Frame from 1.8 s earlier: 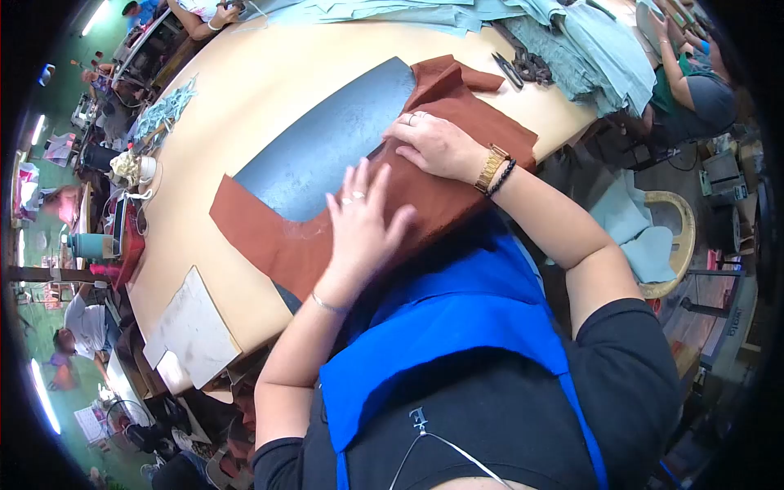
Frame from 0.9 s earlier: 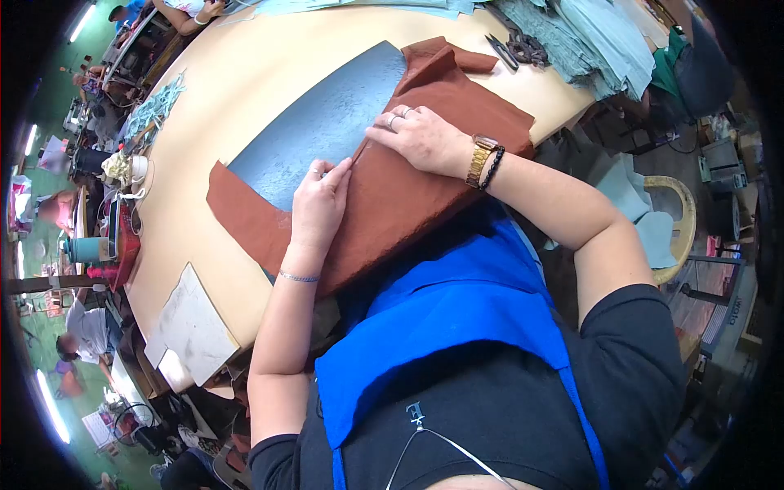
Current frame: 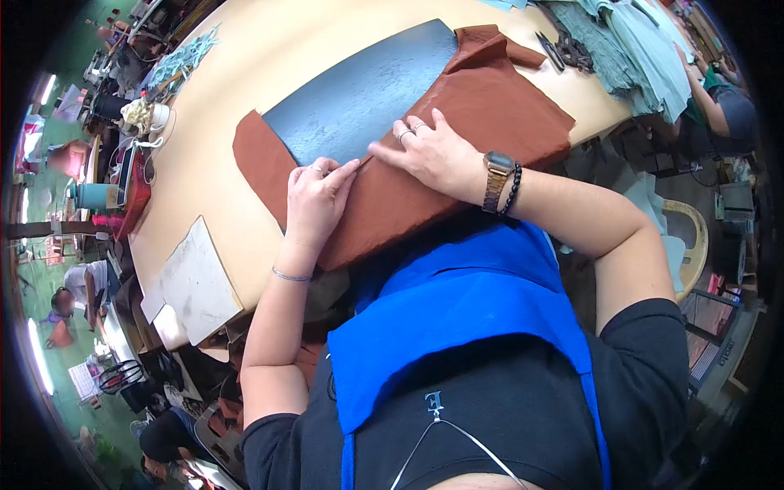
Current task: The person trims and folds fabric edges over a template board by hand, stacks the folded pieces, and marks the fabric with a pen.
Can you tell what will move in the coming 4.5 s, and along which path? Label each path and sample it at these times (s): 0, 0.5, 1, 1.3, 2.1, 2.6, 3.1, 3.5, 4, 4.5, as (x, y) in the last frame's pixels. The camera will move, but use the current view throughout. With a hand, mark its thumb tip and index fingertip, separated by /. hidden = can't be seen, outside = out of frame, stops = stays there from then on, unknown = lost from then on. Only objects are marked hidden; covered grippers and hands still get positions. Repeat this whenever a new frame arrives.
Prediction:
rust-brown fabric piece: (398, 196) (392, 206) (393, 203) (392, 209) (400, 183) (270, 303) (191, 489) (273, 412) stops
gray cardboard template: (196, 282) (196, 282) (196, 282) (196, 282) (196, 282) (196, 282) (196, 282) (196, 282) (186, 284) (318, 133)
left hand: (351, 176)/(354, 165) (320, 183)/(326, 178) (299, 186)/(313, 180) (298, 183)/(306, 176) (313, 227)/(251, 213) (180, 391)/(183, 374) outside (223, 365)/(224, 361) (193, 323)/(192, 316) (295, 231)/(268, 203)
right hand: (407, 157)/(377, 143) (392, 170)/(362, 156) (374, 169)/(341, 170) (384, 167)/(330, 164) (448, 148)/(449, 103) (398, 172)/(386, 135) (424, 149)/(415, 124) (423, 151)/(415, 126) (401, 163)/(395, 141) (392, 128)/(385, 105)

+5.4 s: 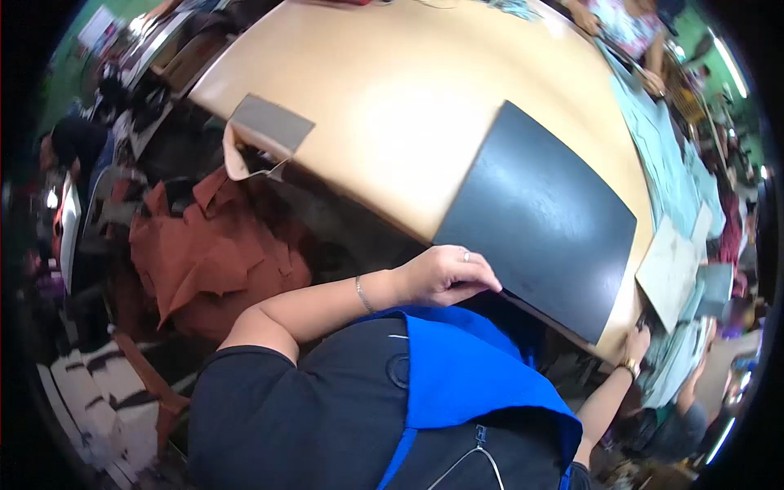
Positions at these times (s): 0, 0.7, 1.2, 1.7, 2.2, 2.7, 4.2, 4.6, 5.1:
small black thread snips: (641, 323) (391, 210) (318, 172) (268, 162) hidden hidden hidden hidden hidden
left hand: (479, 290)/(493, 290) (349, 219)/(356, 193) (279, 189)/(277, 177) (267, 190)/(263, 182) (267, 189)/(263, 182) (263, 195)/(258, 189) (266, 174)/(265, 181) (292, 199)/(272, 171) (425, 242)/(416, 211)
right hand: (636, 324)/(641, 321) (367, 224)/(371, 197) (300, 176)/(291, 159) (263, 163)/(265, 159) (271, 171)/(279, 165) (262, 180)/(271, 180) (556, 251)/(558, 237) (610, 298)/(618, 287) (595, 323)/(611, 311)

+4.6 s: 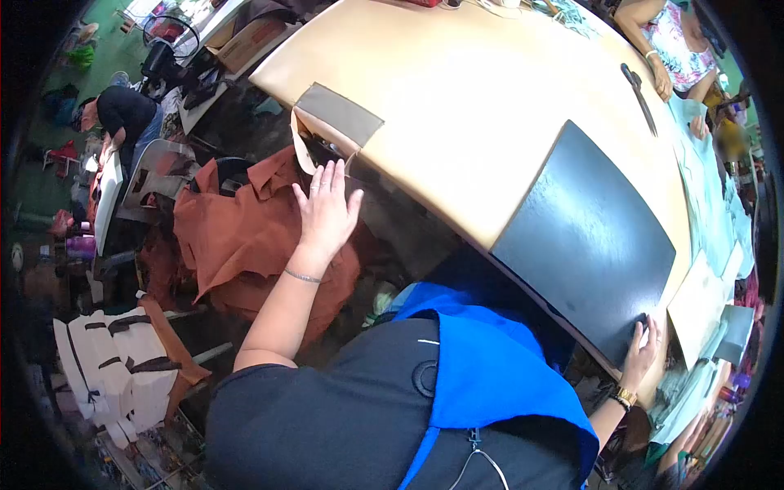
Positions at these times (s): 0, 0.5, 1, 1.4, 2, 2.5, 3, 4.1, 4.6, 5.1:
large dark rectangular board: (588, 239) (588, 239) (596, 246) (593, 239) (509, 157) (315, 92) (312, 56) stops
black mat with rounded corners: hidden hidden (607, 267) (607, 267) (607, 267) (607, 267) (607, 267) (605, 263) (620, 226) (613, 173)
left hand: (356, 193)/(338, 163) (485, 251)/(478, 219) (489, 218)/(500, 228) (538, 169)/(545, 196) (406, 121)/(410, 137) (251, 157)/(268, 148) (273, 96)/(281, 114) (329, 143)/(323, 140) (317, 135)/(312, 137) (376, 113)/(383, 104)
right hand: (642, 327)/(651, 316) (625, 349)/(641, 340) (650, 361)/(647, 347) (645, 343)/(639, 339) (619, 232)/(606, 228) (497, 47)/(487, 43) (618, 456)/(526, 476) (557, 316)/(578, 275) (578, 248)/(589, 221) (544, 209)/(567, 166)

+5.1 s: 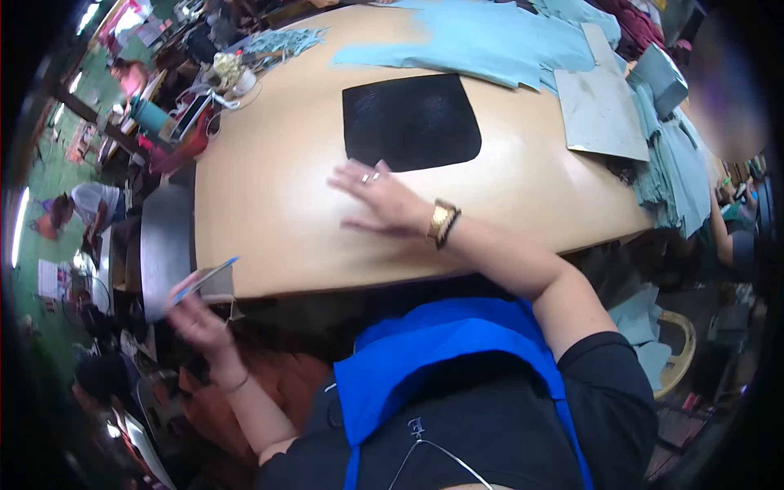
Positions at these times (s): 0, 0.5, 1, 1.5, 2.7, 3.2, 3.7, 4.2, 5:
rust-brown fabric piece: (211, 410) (211, 410) (211, 410) (211, 410) (207, 399) (216, 390) (215, 385) (134, 341) (161, 197)
blue ballpoint pen: (206, 279) (447, 169) (456, 172) (348, 241) (251, 388) (264, 391) (271, 413) (177, 327) (389, 150)
stack of rust-brown fabric pieces: (263, 398) (263, 398) (263, 398) (256, 412) (237, 413) (245, 403) (237, 406) (147, 383) (125, 273)
left hand: (185, 294)/(188, 283) (314, 345)/(293, 330) (291, 451)/(320, 450) (282, 445)/(297, 440) (276, 415)/(276, 397) (276, 387)/(280, 374) (237, 365)/(242, 353) (133, 319)/(137, 302) (127, 290)/(138, 315)
right hand: (347, 225)/(332, 179) (452, 174)/(441, 151) (460, 167)/(443, 171) (340, 244)/(340, 245) (282, 391)/(249, 398) (284, 389)/(267, 398) (285, 409)/(276, 416) (163, 330)/(147, 333) (378, 185)/(370, 151)

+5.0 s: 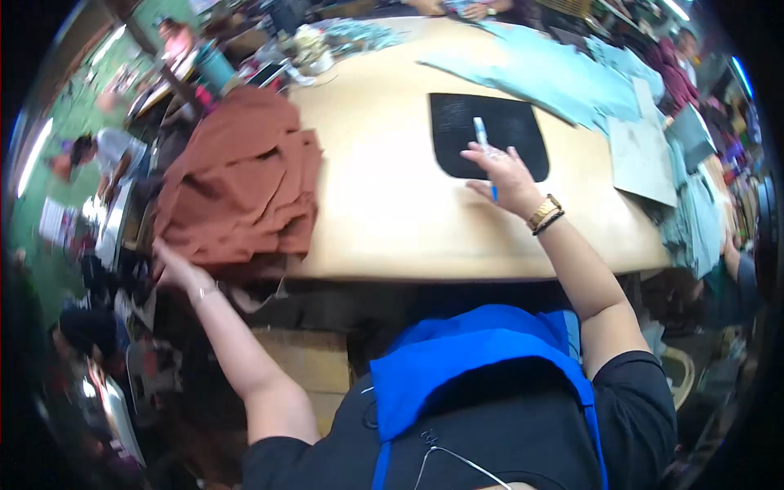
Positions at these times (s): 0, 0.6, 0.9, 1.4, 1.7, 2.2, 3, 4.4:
rust-brown fabric piece: (227, 147) (250, 133) (313, 99) (539, 157) (539, 138) outside (535, 181) (603, 147)
gray cardboard template: (642, 157) (642, 157) (642, 157) (642, 157) (642, 157) (642, 157) (642, 157) (502, 175)
blue ballpoint pen: (486, 157) (532, 159) (538, 149) (621, 167) (631, 105) (658, 68) (640, 208) (622, 191)
stack of rust-brown fabric pieces: (239, 190) (423, 106) stops
left hand: (160, 239)/(163, 272) (250, 132)/(245, 130) (369, 82)/(375, 77) (434, 199)/(452, 186) (417, 83)/(416, 86) outside (447, 245)/(451, 238) (472, 188)/(473, 176)
right hand: (470, 186)/(468, 154) (518, 174)/(521, 164) (511, 180)/(523, 137) (607, 181)/(604, 161) (614, 102)/(608, 97) (646, 47)/(641, 32) (631, 208)/(633, 200) (604, 188)/(602, 167)

